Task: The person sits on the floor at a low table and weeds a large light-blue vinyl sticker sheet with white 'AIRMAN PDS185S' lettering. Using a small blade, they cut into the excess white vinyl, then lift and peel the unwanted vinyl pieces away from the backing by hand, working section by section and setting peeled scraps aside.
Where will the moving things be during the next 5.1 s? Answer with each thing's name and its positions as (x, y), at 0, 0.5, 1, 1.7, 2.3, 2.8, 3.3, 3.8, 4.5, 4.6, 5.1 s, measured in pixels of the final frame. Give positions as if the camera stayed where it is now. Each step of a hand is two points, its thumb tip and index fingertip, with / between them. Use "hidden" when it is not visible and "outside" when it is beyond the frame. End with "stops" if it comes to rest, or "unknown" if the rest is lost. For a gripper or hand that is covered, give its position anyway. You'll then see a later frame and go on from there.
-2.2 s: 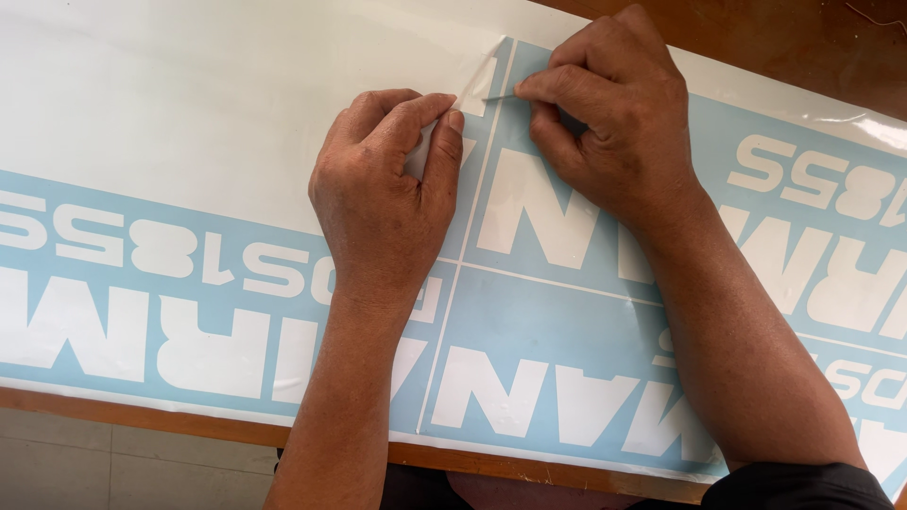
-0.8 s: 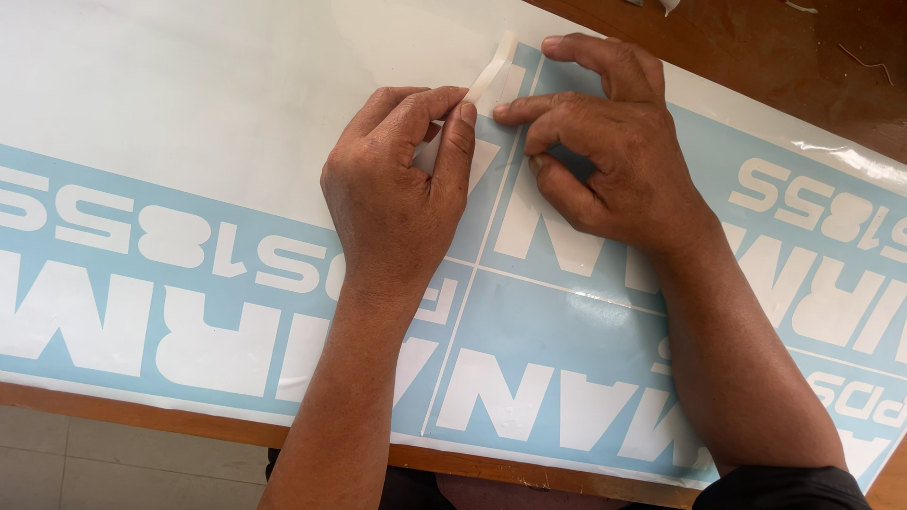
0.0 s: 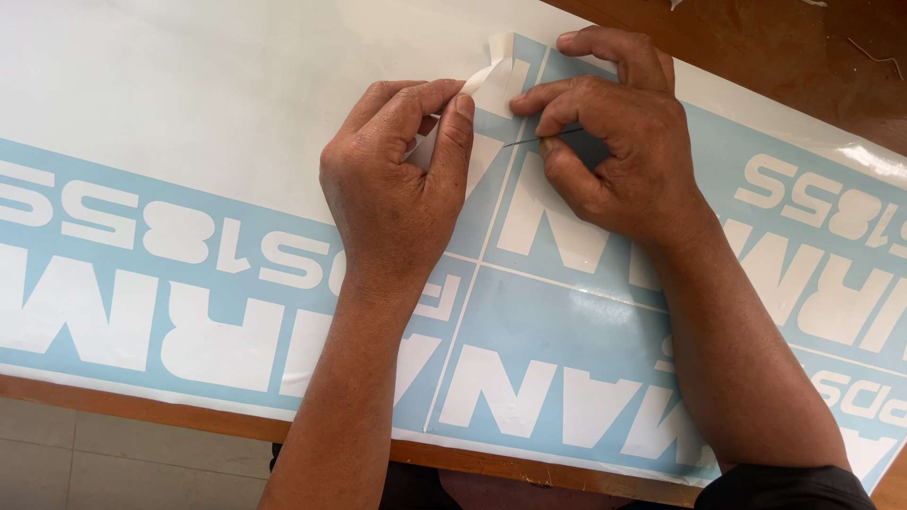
small metal blade: (541, 137) (551, 124) (550, 125) (549, 123) (548, 124) (549, 125) (566, 104) (514, 81) (478, 124) stops
excess white vinyl strip: (483, 76) (471, 75) (460, 72) (439, 68) (419, 69) (405, 64) (395, 104) (414, 46) (382, 52) (377, 50) (375, 61)
left hand: (464, 96)/(459, 91) (449, 96)/(448, 90) (435, 92)/(434, 87) (415, 90)/(416, 78) (390, 87)/(393, 72) (366, 81)/(373, 64) (354, 52)/(381, 61) (364, 52)/(387, 43) (333, 49)/(343, 39) (328, 48)/(337, 37) (320, 54)/(313, 40)
right hand: (563, 148)/(551, 150) (566, 135)/(559, 138) (576, 138)/(562, 134) (578, 135)/(564, 132) (577, 136)/(563, 133) (578, 139)/(566, 135) (579, 112)/(563, 107) (543, 87)/(535, 83) (494, 131)/(491, 136) (489, 133)/(489, 138) (483, 137)/(480, 131)

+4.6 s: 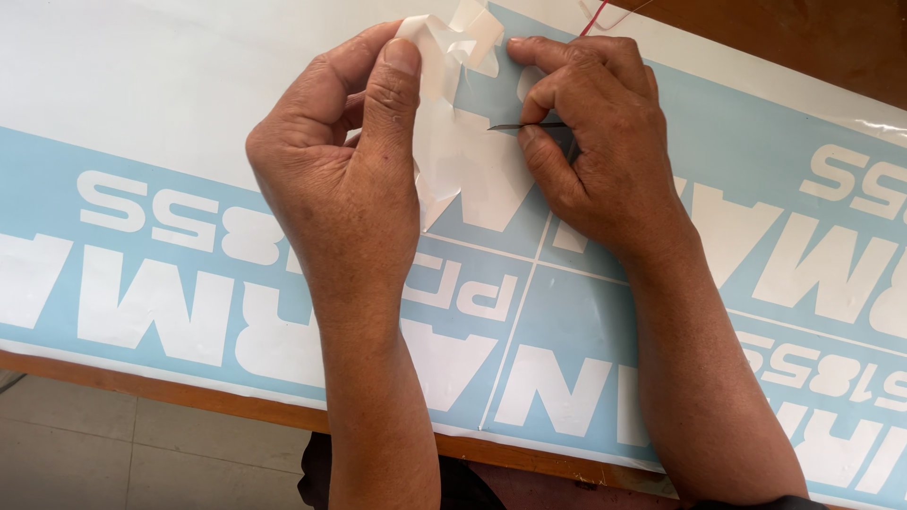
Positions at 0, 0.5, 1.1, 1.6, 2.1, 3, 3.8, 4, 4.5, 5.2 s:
small metal blade: (527, 126) (525, 126) (520, 124) (520, 129) (543, 126) (541, 84) (545, 78) (553, 78) (540, 61) (541, 59)
excess white vinyl strip: (446, 57) (443, 67) (427, 73) (452, 55) (508, 35) (509, 23) (500, 27) (500, 31) (496, 30) (458, 28)
left hand: (403, 57)/(407, 46) (395, 63)/(384, 50) (374, 59)/(364, 44) (417, 62)/(414, 45) (482, 66)/(486, 54) (487, 56)/(489, 39) (470, 51)/(468, 38) (475, 48)/(470, 28) (470, 51)/(464, 37) (418, 46)/(419, 31)
right hand: (541, 132)/(542, 138) (535, 137)/(534, 131) (536, 136)/(534, 135) (531, 134)/(531, 138) (555, 133)/(547, 125) (553, 100)/(564, 104) (555, 98)/(552, 89) (553, 81)/(550, 76) (553, 78)/(546, 71) (571, 69)/(578, 72)

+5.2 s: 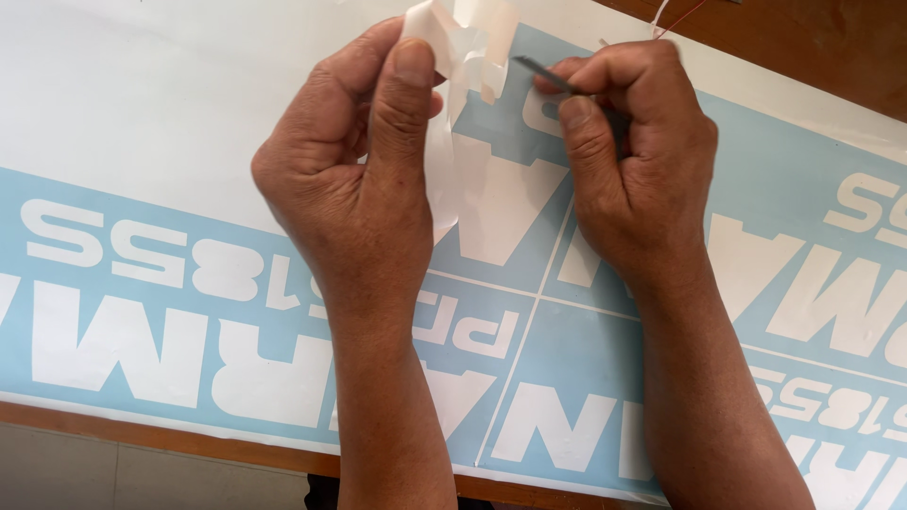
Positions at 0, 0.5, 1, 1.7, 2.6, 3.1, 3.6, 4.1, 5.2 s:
small metal blade: (550, 76) (542, 87) (524, 80) (521, 79) (632, 36) (518, 106) (530, 107) (535, 128) (545, 106)
excess white vinyl strip: (458, 50) (432, 68) (416, 72) (406, 68) (436, 50) (448, 47) (456, 51) (500, 50) (478, 59)
left hand: (411, 73)/(413, 50) (351, 67)/(362, 51) (326, 59)/(346, 60) (313, 61)/(326, 59) (395, 88)/(397, 76) (403, 84)/(398, 66) (417, 84)/(415, 65) (472, 82)/(471, 55) (438, 84)/(443, 54)
right hand: (583, 89)/(591, 92) (565, 98)/(573, 99) (541, 104)/(549, 105) (539, 101)/(549, 107) (650, 67)/(648, 70) (563, 109)/(568, 110) (575, 122)/(571, 124) (576, 141)/(571, 142) (586, 122)/(581, 128)

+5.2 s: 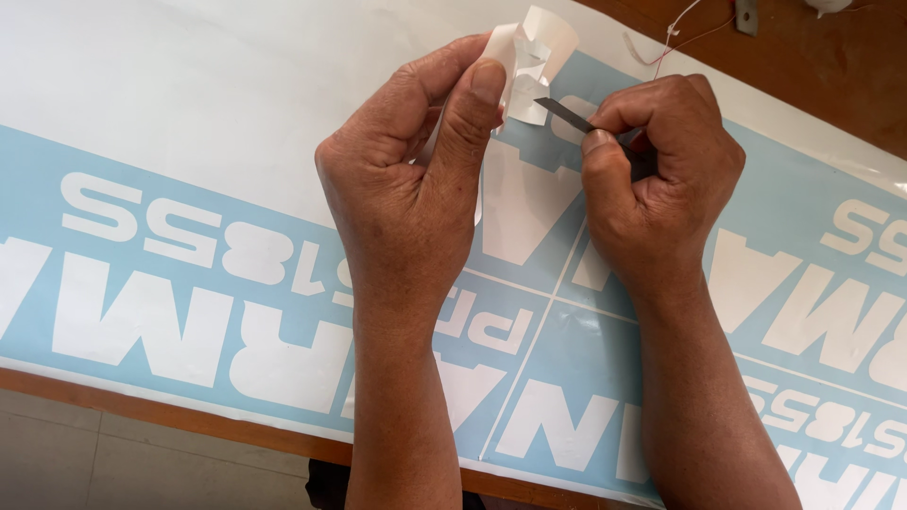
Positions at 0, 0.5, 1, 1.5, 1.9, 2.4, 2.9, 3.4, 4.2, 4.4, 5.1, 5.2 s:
small metal blade: (570, 118) (538, 172) (558, 164) (664, 61) (652, 46) (636, 27) (619, 5) stops
excess white vinyl strip: (524, 68) (529, 100) (526, 79) (525, 64) (513, 68) (517, 75) (520, 70) (525, 65) (519, 62) (512, 57) stops
left hand: (489, 88)/(489, 62) (491, 100)/(504, 90) (486, 92)/(492, 65) (486, 74)/(493, 53) (476, 72)/(480, 59) (476, 73)/(481, 52) (473, 69)/(479, 42) (473, 69)/(479, 44) (468, 73)/(479, 58) (473, 69)/(483, 57) (467, 70)/(477, 59) (464, 72)/(475, 61)
right hand: (607, 135)/(602, 140) (578, 173)/(578, 182) (591, 168)/(594, 177) (672, 109)/(682, 85) (576, 109)/(576, 73) (557, 90)/(565, 80) (575, 94)/(581, 96) (565, 97)/(588, 59) (561, 109)/(590, 4) (570, 116)/outside (575, 110)/(607, 10) (595, 111)/(600, 41)

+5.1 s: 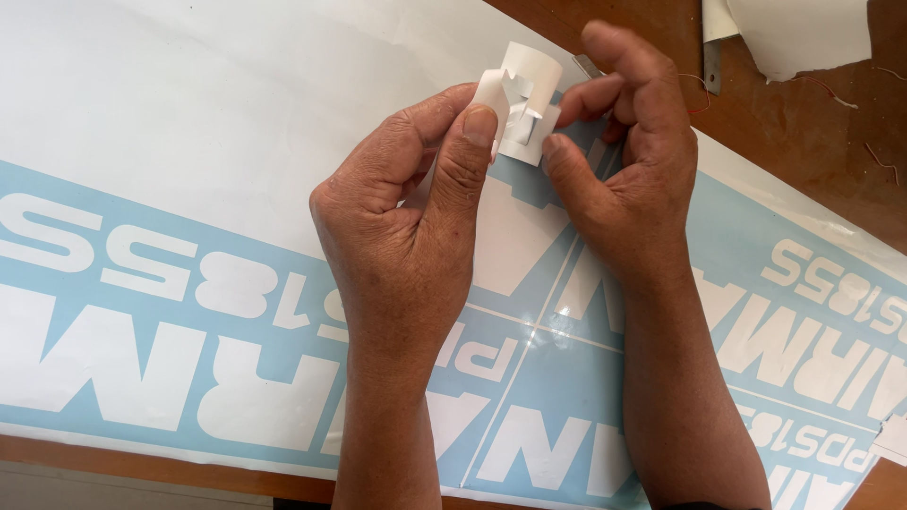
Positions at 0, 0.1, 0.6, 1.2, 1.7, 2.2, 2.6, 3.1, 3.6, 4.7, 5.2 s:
small metal blade: (588, 68) (588, 68) (588, 68) (588, 68) (588, 68) (588, 68) (588, 68) (588, 68) (588, 68) (639, 64) (663, 81)
excess white vinyl strip: (519, 102) (517, 107) (524, 107) (524, 100) (511, 111) (500, 113) (503, 114) (506, 114) (510, 112) (491, 113) (498, 115)
red and white wire scrap: (694, 88) (694, 88) (694, 88) (694, 88) (694, 88) (694, 88) (694, 88) (694, 88) (694, 88) (646, 92) (688, 89)
left hand: (479, 122)/(482, 106) (476, 124)/(479, 107) (489, 124)/(491, 105) (482, 123)/(480, 104) (468, 120)/(467, 104) (449, 117)/(452, 92) (456, 120)/(461, 104) (461, 118)/(462, 106) (464, 121)/(467, 106) (444, 116)/(447, 96) (449, 115)/(453, 108)
right hand: (557, 148)/(594, 63) (576, 151)/(585, 89) (541, 193)/(562, 142) (549, 165)/(568, 128) (548, 158)/(554, 136) (558, 169)/(575, 168) (542, 159)/(551, 157) (538, 165)/(538, 168) (575, 160)/(565, 150) (660, 91)/(657, 106) (666, 116)/(679, 105)

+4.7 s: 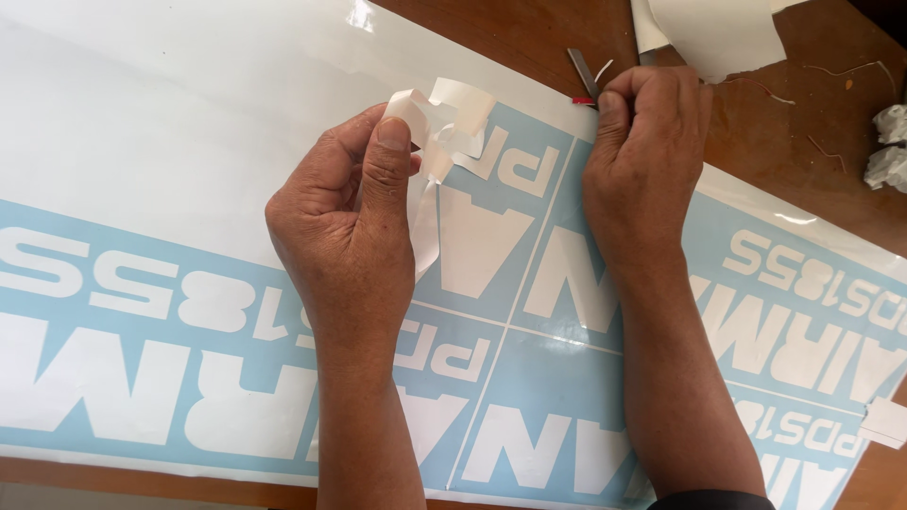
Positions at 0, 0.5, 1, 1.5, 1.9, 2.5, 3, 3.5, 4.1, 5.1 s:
small metal blade: (584, 75) (607, 89) (675, 55) (634, 84) (675, 69) (541, 148) (530, 160) (521, 167) (520, 153) (536, 159)
excess white vinyl strip: (442, 127) (448, 129) (449, 131) (445, 132) (449, 128) (451, 123) (454, 125) (455, 127) (450, 123) (465, 132)
red and white wire scrap: (587, 101) (624, 96) (667, 91) (616, 91) (650, 89) (715, 86) stops
left hand: (397, 133)/(403, 115) (400, 132)/(408, 126) (400, 133)/(409, 128) (401, 136)/(407, 130) (402, 131)/(413, 126) (403, 139)/(413, 129) (409, 141)/(415, 131) (411, 143)/(416, 132) (405, 150)/(376, 99) (417, 131)/(442, 122)
right hand: (611, 99)/(610, 113) (618, 121)/(630, 110) (691, 73)/(673, 62) (651, 98)/(639, 93) (670, 79)/(679, 81) (564, 173)/(560, 156) (559, 172)/(555, 161) (547, 177)/(544, 169) (554, 157)/(546, 160) (531, 168)/(538, 168)

